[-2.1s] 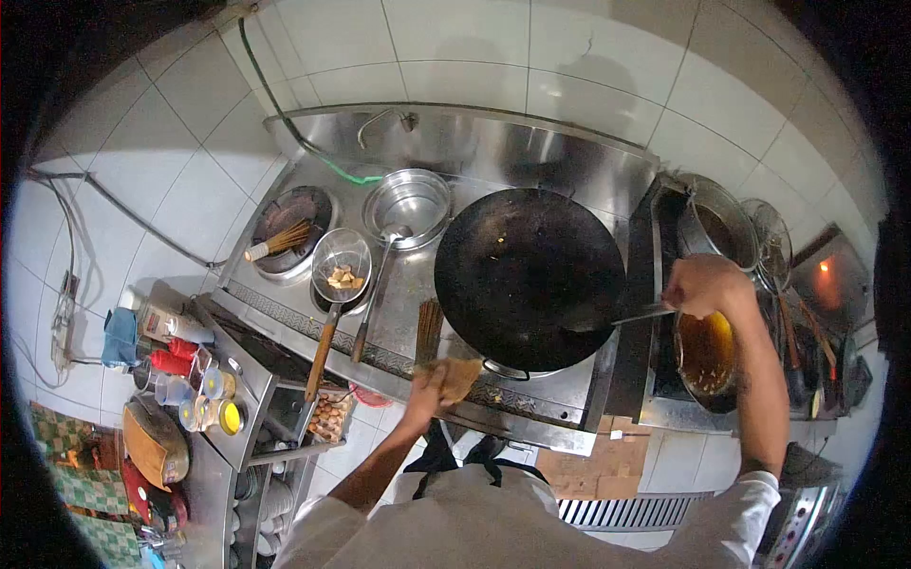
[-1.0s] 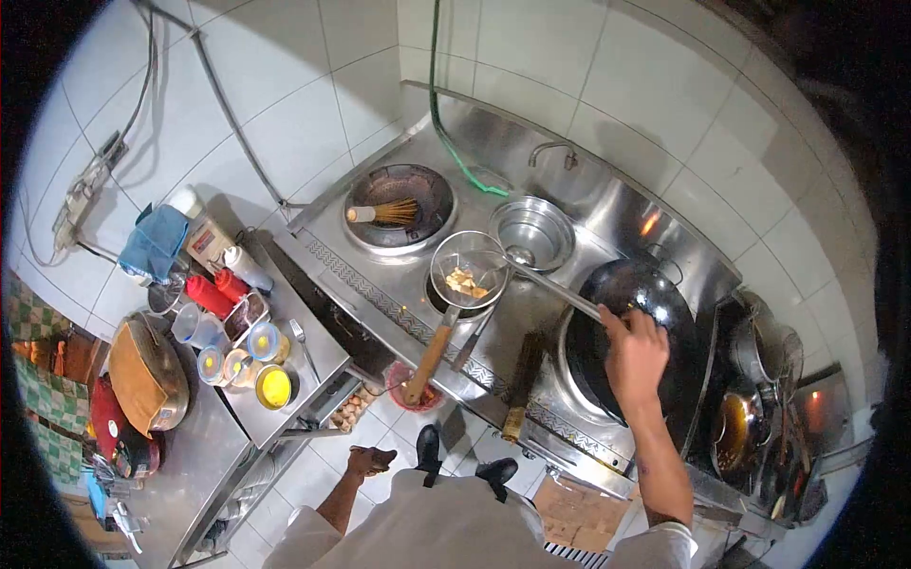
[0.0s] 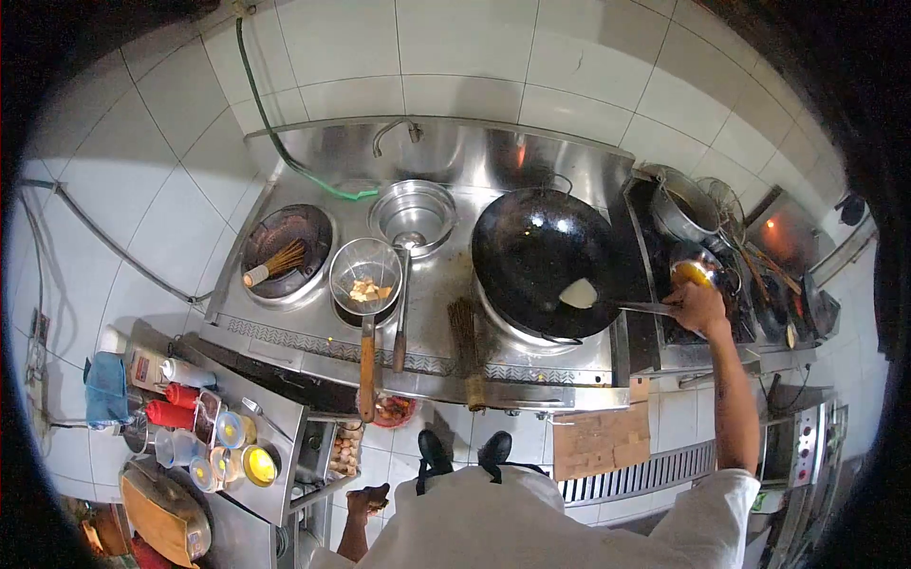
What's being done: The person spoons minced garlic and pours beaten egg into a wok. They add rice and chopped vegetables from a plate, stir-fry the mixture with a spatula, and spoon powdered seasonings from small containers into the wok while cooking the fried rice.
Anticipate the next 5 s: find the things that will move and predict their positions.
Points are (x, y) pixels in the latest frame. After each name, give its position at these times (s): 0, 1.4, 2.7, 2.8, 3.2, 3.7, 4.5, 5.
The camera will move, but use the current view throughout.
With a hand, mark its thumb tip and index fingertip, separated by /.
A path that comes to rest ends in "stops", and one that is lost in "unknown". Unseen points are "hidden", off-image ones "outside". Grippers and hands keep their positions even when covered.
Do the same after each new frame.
long metal spatula: (629, 304) (520, 268) (589, 309) stops
brown folded cloth: (374, 498) (393, 523) hidden hidden hidden (407, 528) (240, 524) hidden
clear plastic jar of minced garlic: (236, 430) (236, 430) (236, 430) (236, 430) (236, 430) (236, 430) (231, 429) (211, 452)
blue-rimmed jar lid: (229, 430) (229, 430) (229, 430) (229, 430) (229, 430) (229, 430) (225, 430) (199, 441)
left hand: (372, 483)/(385, 492) (397, 514)/(401, 515) (470, 442)/(467, 446) (475, 449)/(472, 452) (454, 488)/(450, 484) (399, 517)/(396, 512) (229, 517)/(239, 510) (186, 463)/(196, 443)
right hand: (669, 305)/(671, 297) (589, 304)/(589, 291) (531, 510)/(537, 506) (525, 523)/(530, 518) (545, 564)/(552, 557) (517, 539)/(519, 537) (226, 445)/(204, 415) (191, 463)/(178, 422)

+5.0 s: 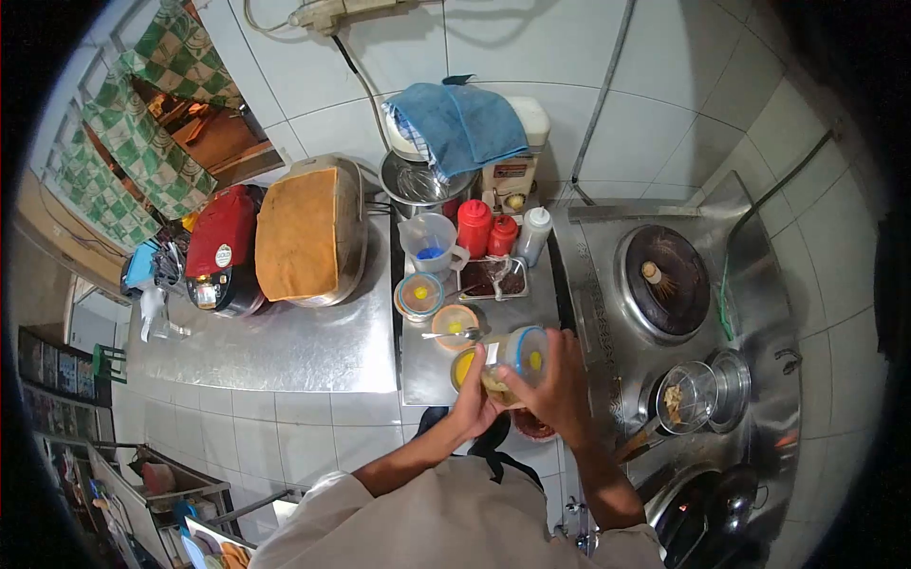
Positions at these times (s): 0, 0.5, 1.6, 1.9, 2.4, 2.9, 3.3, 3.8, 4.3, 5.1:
clear plastic jar of minced garlic: (508, 361) (502, 416) (454, 399) (450, 406) (465, 431) (557, 478) (611, 505) (637, 512) (630, 514) (584, 492)
blue-rimmed jar lid: (531, 357) (526, 431) hidden hidden (491, 430) (592, 488) (644, 525) (669, 528) (665, 523) (623, 514)
small purple spoon: hidden hidden (428, 407) (421, 433) (446, 461) (586, 519) (712, 544) (696, 552) (666, 550) (682, 557)
left hand: (486, 346)/(521, 349) (496, 380)/(522, 398) (403, 372)/(446, 377) (401, 380)/(446, 388) (428, 404)/(466, 410) (567, 470)/(587, 477) (646, 509)/(655, 507) (676, 515)/(680, 517) (672, 509)/(675, 514) (634, 500)/(643, 506)
right hand: (506, 371)/(550, 328) (534, 464)/(520, 399) (451, 411)/(459, 408) (434, 435)/(440, 426) (460, 471)/(469, 468) (606, 530)/(597, 530) (713, 559)/(710, 556) (700, 562)/(699, 563) (675, 554)/(670, 557) (685, 560)/(688, 558)

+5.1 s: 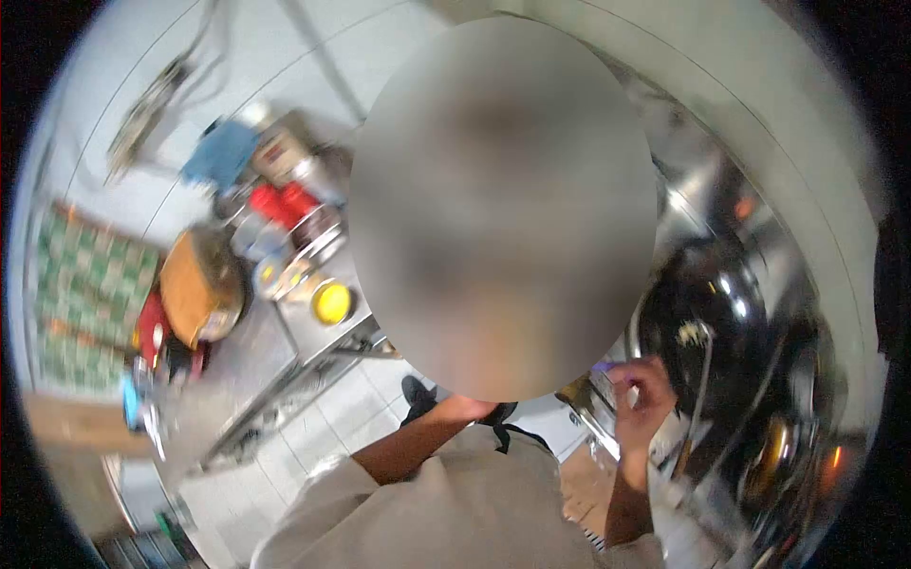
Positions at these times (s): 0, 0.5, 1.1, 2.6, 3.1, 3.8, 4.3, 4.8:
brown folded cloth: hidden hidden hidden (285, 368) (318, 375) (367, 433) (381, 430) (380, 432)
clear plastic jar of minced garlic: (470, 351) (422, 348) (354, 338) (339, 248) stops
blue-rimmed jar lid: (483, 347) (401, 347) (280, 332) (333, 244) stops
small purple spoon: (605, 368) (372, 356) hidden hidden hidden hidden hidden hidden
small metal bowl of beaten egg: (333, 303) (333, 303) (333, 303) (334, 304) (465, 320) (734, 357) (738, 342) (745, 341)
left hand: (483, 326)/(521, 331) (336, 335)/(367, 333) (268, 325)/(294, 316) (264, 355)/(281, 353) (305, 350)/(326, 357) (371, 408)/(375, 420) (383, 407)/(378, 426) (378, 408)/(381, 424)
right hand: (614, 371)/(619, 366) (366, 349)/(382, 301) (244, 358)/(239, 298) (341, 303)/(347, 291) (487, 346)/(510, 318) (741, 374)/(756, 361) (747, 357)/(759, 346) (752, 356)/(763, 347)

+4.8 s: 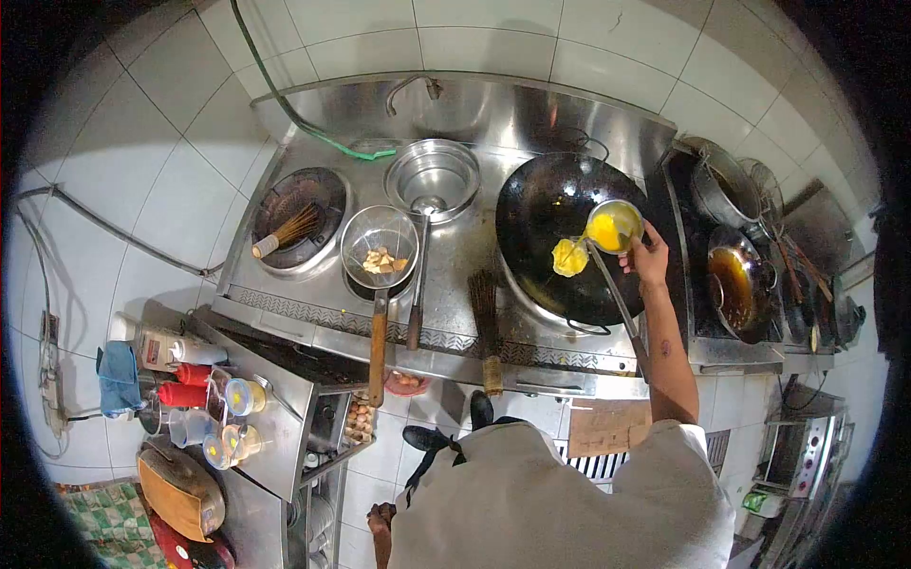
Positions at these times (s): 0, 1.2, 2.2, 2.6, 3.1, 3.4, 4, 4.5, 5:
brown folded cloth: (384, 515) (382, 512) (387, 514) (387, 518) (373, 526) (363, 532) (346, 498) hidden hidden
small metal bowl of beaten egg: (613, 228) (621, 228) (617, 232) (556, 230) (298, 415) (284, 438) (275, 438) stops
left hand: (368, 498)/(380, 508) (383, 492)/(383, 497) (388, 500)/(388, 500) (377, 505)/(377, 503) (361, 512)/(361, 510) (352, 517)/(356, 516) (348, 481)/(352, 483) (445, 436)/(439, 439) (490, 435)/(478, 435)
right hand: (633, 234)/(639, 217) (640, 238)/(646, 216) (634, 238)/(631, 229) (580, 239)/(584, 217) (298, 418)/(299, 405) (288, 439)/(282, 417) (425, 451)/(428, 439) (579, 555)/(577, 547) outside

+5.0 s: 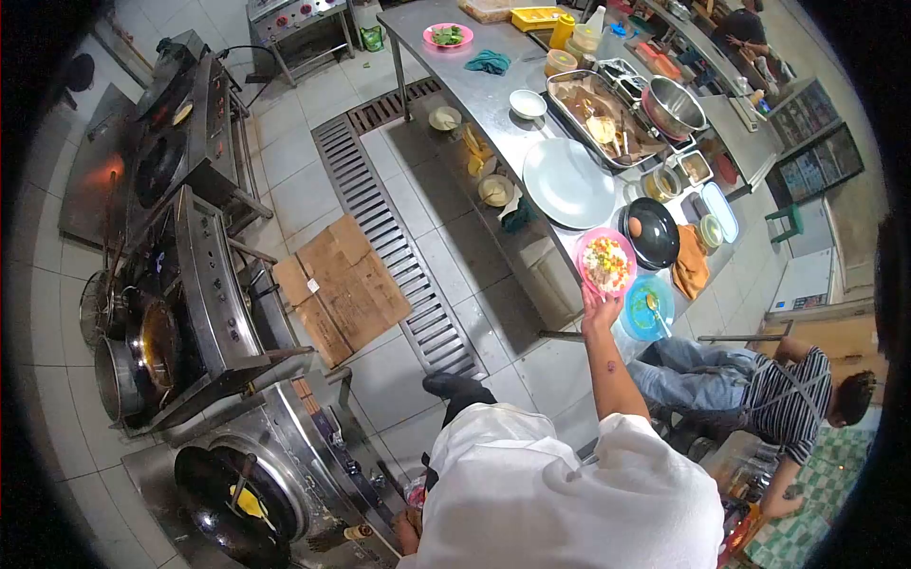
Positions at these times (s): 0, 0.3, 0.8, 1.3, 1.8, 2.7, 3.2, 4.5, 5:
pink plate for rice and chopped vegetables: (605, 263) (605, 261) (387, 314) (199, 505) (195, 495) (194, 484) (189, 527) (596, 257) (605, 259)
left hand: (400, 500)/(409, 504) (397, 504)/(408, 509) (397, 516)/(401, 513) (477, 521)/(484, 523) (476, 525)/(483, 522) (476, 521)/(478, 522) (473, 531)/(476, 530) (392, 432)/(398, 436) (404, 413)/(409, 420)
right hand: (608, 286)/(619, 284) (603, 287)/(618, 279) (434, 294)/(426, 264) (195, 474)/(189, 469) (185, 480)/(183, 474) (185, 477)/(180, 472) (191, 515)/(180, 528) (603, 287)/(608, 281) (613, 279)/(609, 286)

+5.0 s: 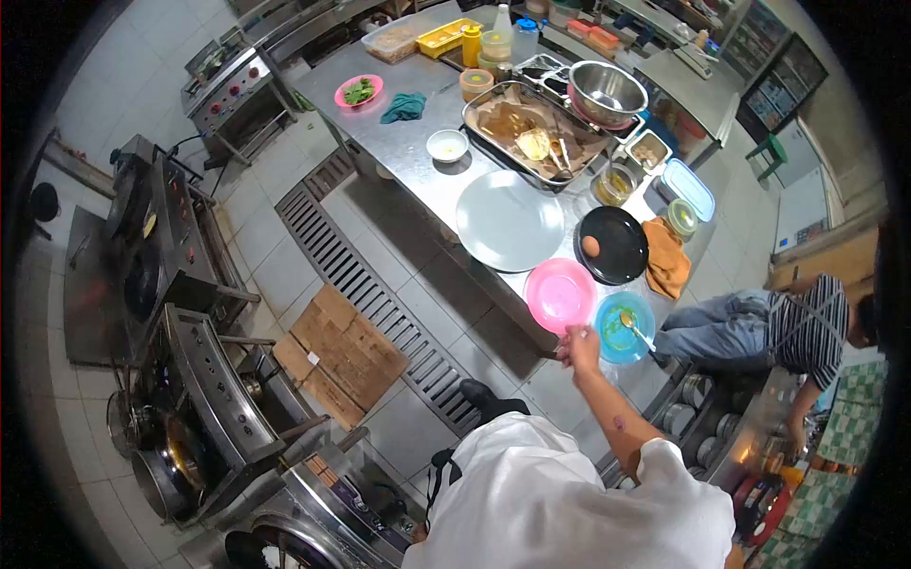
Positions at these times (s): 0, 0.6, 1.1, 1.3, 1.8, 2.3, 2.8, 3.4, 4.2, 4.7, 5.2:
long metal spatula: (280, 552) (280, 552) (280, 552) (280, 552) (280, 552) (280, 552) (280, 552) (280, 552) (280, 552) (268, 558) outside
large black wok: (268, 551) (268, 551) (268, 551) (268, 551) (268, 551) (268, 551) (268, 551) (268, 551) (291, 567) (294, 550) (268, 550)
brown folded cloth: hidden (484, 541) (535, 565) (560, 553) (572, 436) hidden hidden outside outside (312, 558) outside
left hand: (404, 476)/(411, 481) (471, 539)/(479, 539) (526, 568)/(532, 562) (554, 558)/(557, 553) (575, 442)/(569, 437) (548, 424)/(541, 419) (575, 471)/(566, 466) outside outside outside/(314, 563) outside/(307, 568)
right hand: (569, 320)/(569, 326) (551, 252)/(557, 242) (452, 534)/(448, 528) (483, 544)/(481, 543) (523, 525)/(522, 528) (537, 525)/(536, 527) (514, 507)/(512, 512) (399, 482)/(401, 479) (339, 453)/(338, 451) outside outside

